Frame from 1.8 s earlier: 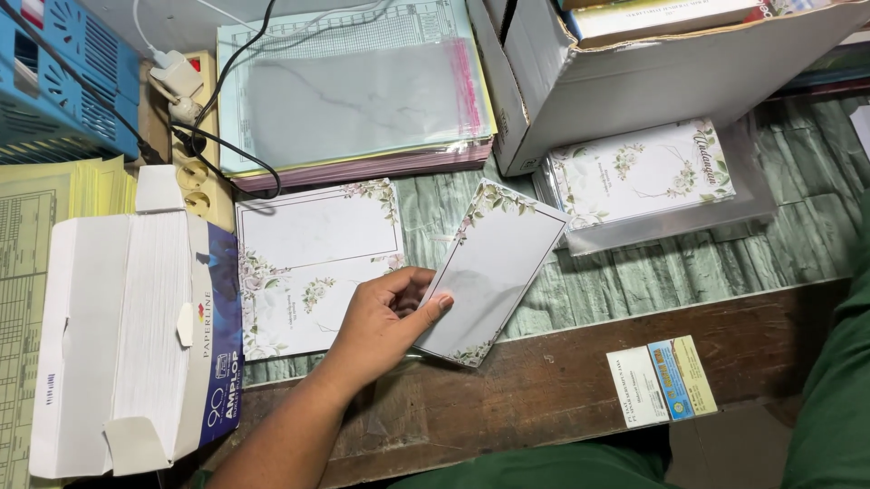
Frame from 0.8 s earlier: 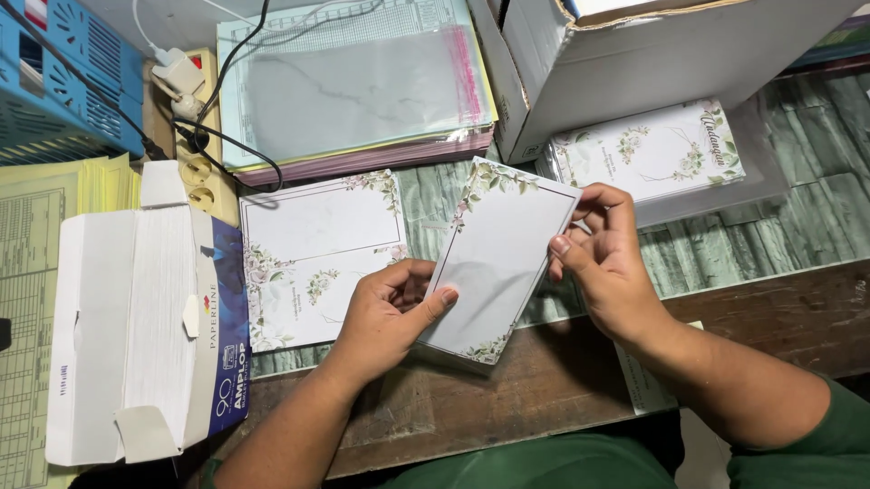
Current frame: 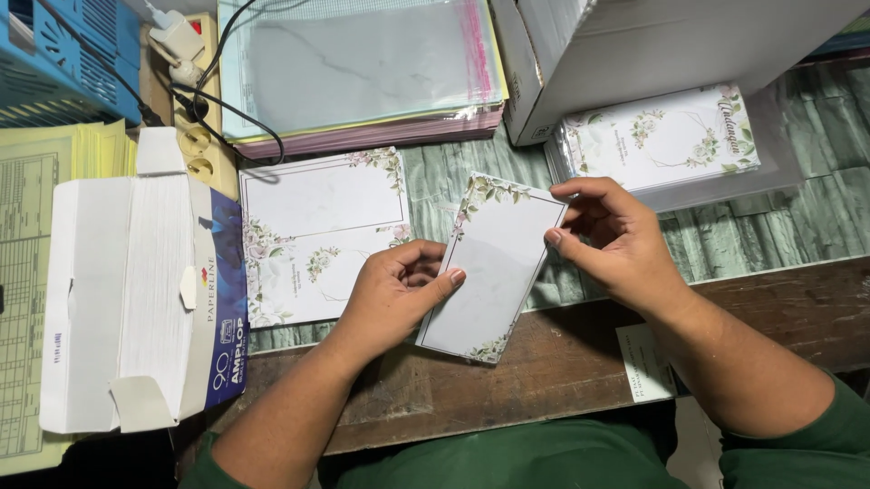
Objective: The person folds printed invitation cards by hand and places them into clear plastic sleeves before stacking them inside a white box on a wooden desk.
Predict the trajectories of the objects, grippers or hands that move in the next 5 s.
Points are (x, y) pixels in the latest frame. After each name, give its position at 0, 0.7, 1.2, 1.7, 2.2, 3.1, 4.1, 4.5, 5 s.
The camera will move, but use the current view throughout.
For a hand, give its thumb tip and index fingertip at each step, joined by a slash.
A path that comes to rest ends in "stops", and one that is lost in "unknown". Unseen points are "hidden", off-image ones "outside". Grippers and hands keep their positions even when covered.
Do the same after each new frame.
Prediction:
floral invitation card: (492, 269) (472, 296) (475, 309) (474, 315) (482, 293) (483, 293) (485, 290) (497, 265) (504, 267)
clear plastic sleeve: (489, 274) (472, 296) (476, 305) (476, 308) (489, 280) (490, 281) (495, 274) (504, 244) (510, 244)
left hand: (454, 274)/(452, 258) (456, 276)/(454, 255) (463, 286)/(465, 269) (463, 283)/(464, 260) (455, 281)/(458, 265) (450, 268)/(454, 260) (444, 262)/(448, 248) (442, 257)/(440, 242) (451, 273)/(447, 247)
right hand: (554, 236)/(559, 191) (551, 238)/(547, 227) (537, 255)/(518, 229) (542, 256)/(520, 235) (565, 238)/(543, 221) (559, 245)/(554, 221) (570, 241)/(577, 177) (570, 241)/(589, 147) (572, 230)/(587, 164)

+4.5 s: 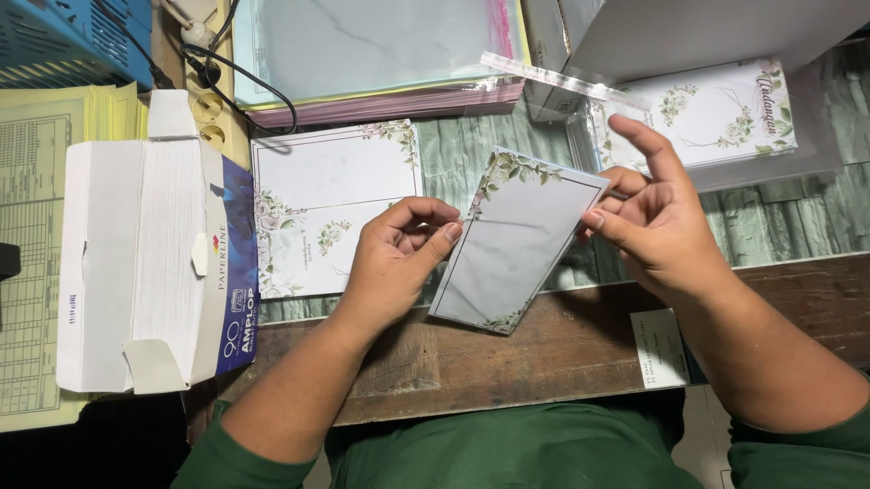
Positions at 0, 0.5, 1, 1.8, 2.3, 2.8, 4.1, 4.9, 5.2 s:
floral invitation card: (514, 242) (521, 244) (499, 275) (464, 386) (533, 320) (742, 80) (671, 127) stops
clear plastic sleeve: (522, 220) (528, 220) (502, 261) (466, 384) (532, 321) (745, 91) (673, 138) stops
floral invitation card with blue-cornered inside: (337, 208) (337, 208) (337, 208) (337, 208) (337, 208) (337, 208) (337, 208) (337, 212) (392, 218)
left hand: (457, 232)/(455, 217) (465, 249)/(462, 223) (465, 272)/(469, 246) (487, 348)/(515, 288) (470, 258)/(508, 259) (460, 234)/(488, 243) (411, 298)/(384, 193) (388, 249)/(386, 254) (433, 275)/(437, 255)
right hand: (590, 221)/(616, 122) (592, 209)/(612, 139) (617, 200)/(636, 163) (506, 334)/(453, 298) (570, 328)/(602, 328) (786, 122)/(786, 112) (608, 224)/(626, 207) (520, 259)/(515, 255) (526, 247)/(529, 173)

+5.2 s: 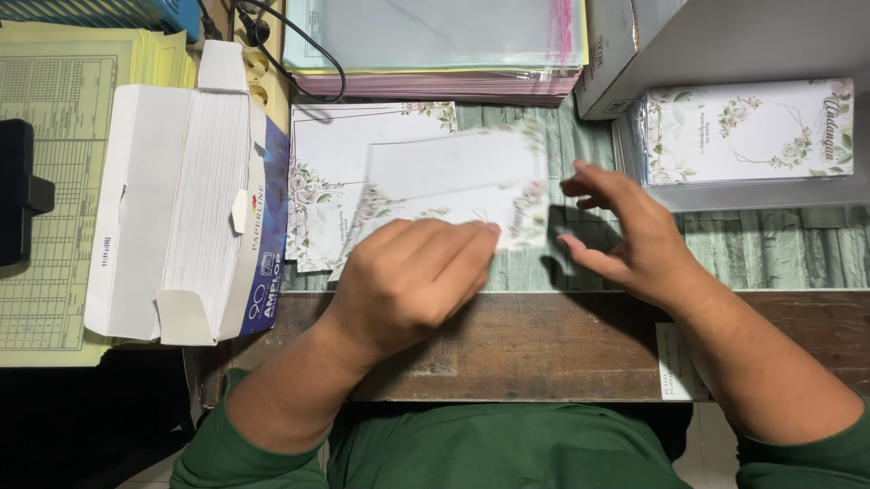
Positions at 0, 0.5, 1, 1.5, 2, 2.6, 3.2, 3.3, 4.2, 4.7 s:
floral invitation card with blue-cornered inside: (449, 194) (581, 187) (645, 167) (601, 206) (566, 245) (558, 267) (540, 266) (534, 264) (522, 262) (524, 263)
left hand: (491, 255)/(493, 237) (421, 223)/(452, 233) (471, 244)/(450, 242) (464, 261)/(464, 210) (517, 300)/(521, 236) (521, 325)/(555, 267) (526, 315)/(522, 228) (517, 301)/(516, 230) (526, 303)/(529, 250) (522, 342)/(527, 252)
right hand: (566, 243)/(584, 167) (638, 203)/(681, 132) (698, 179)/(751, 111) (655, 201)/(672, 139) (631, 226)/(638, 188) (633, 241)/(632, 221) (573, 290)/(555, 232) (566, 297)/(549, 226) (554, 251)/(547, 207) (557, 353)/(549, 225)

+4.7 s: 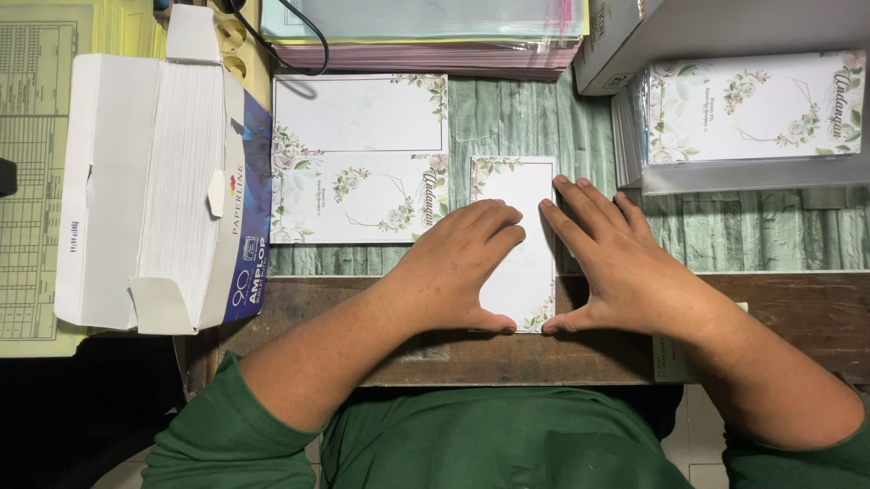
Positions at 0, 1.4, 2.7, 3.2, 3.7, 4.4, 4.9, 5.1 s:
floral invitation card with blue-cornered inside: (517, 246) (525, 239) (529, 235) stops
clear plastic sleeve: (435, 16) (435, 16) (561, 26) (477, 19) outside outside outside outside
left hand: (514, 327)/(519, 235) (512, 156)/(525, 117) (477, 44)/(489, 10) outside outside outside unknown
right hand: (549, 338)/(543, 206) (555, 248)/(582, 146) (566, 245)/(579, 143) (565, 241)/(572, 145) (567, 245)/(574, 148) (567, 240)/(575, 145) (574, 241)/(579, 148) (573, 242)/(581, 150)

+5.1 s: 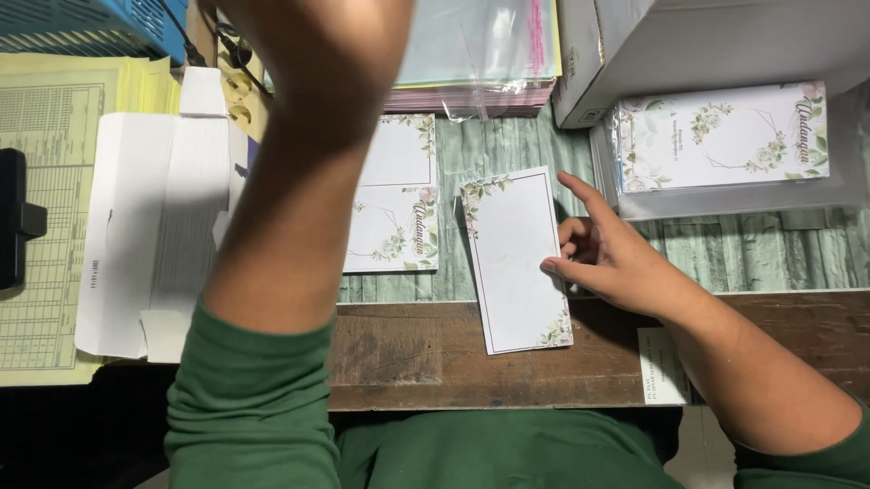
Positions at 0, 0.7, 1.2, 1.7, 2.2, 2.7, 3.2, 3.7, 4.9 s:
floral invitation card with blue-cornered inside: (517, 259) (536, 249) (556, 233) (647, 179) (654, 161) (679, 159) (653, 161) (650, 157) (583, 198)
clear plastic sleeve: (435, 75) (450, 199) (455, 216) (473, 222) (477, 231) (472, 253) (468, 267) (467, 269) (472, 282)
left hand: (474, 30)/(456, 62) (415, 207)/(419, 155) (439, 201)/(446, 198) (428, 191)/(420, 173) (456, 210)/(453, 195) (480, 240)/(482, 219) (484, 237)/(493, 228) (479, 232)/(490, 216) (488, 266)/(495, 243)
right hand: (554, 267)/(559, 180) (560, 248)/(549, 242) (585, 238)/(567, 203) (664, 201)/(672, 140) (669, 191)/(675, 132) (686, 182)/(682, 175) (634, 199)/(638, 170) (630, 195)/(645, 155) (640, 193)/(691, 129)

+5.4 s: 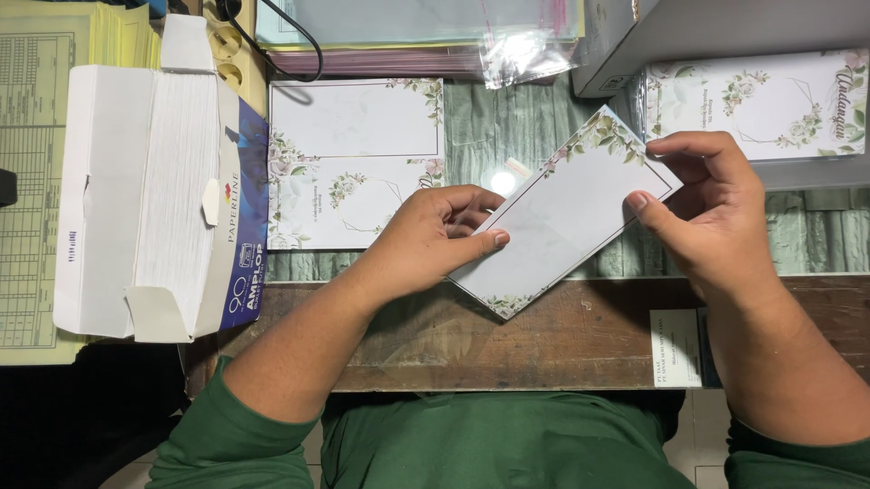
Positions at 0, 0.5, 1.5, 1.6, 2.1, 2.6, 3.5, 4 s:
floral invitation card with blue-cornered inside: (563, 213) (538, 233) (505, 276) (504, 277) (500, 276) (496, 280) (486, 302) (481, 306)
clear plastic sleeve: (487, 265) (488, 265) (501, 273) (501, 273) (504, 270) (502, 272) (495, 290) (493, 291)
right hand: (634, 196)/(659, 157) (623, 204)/(634, 176) (600, 241)/(590, 217) (596, 245)/(587, 218) (592, 242)/(581, 202) (591, 254)/(577, 214) (596, 268)/(568, 238) (593, 274)/(563, 254)

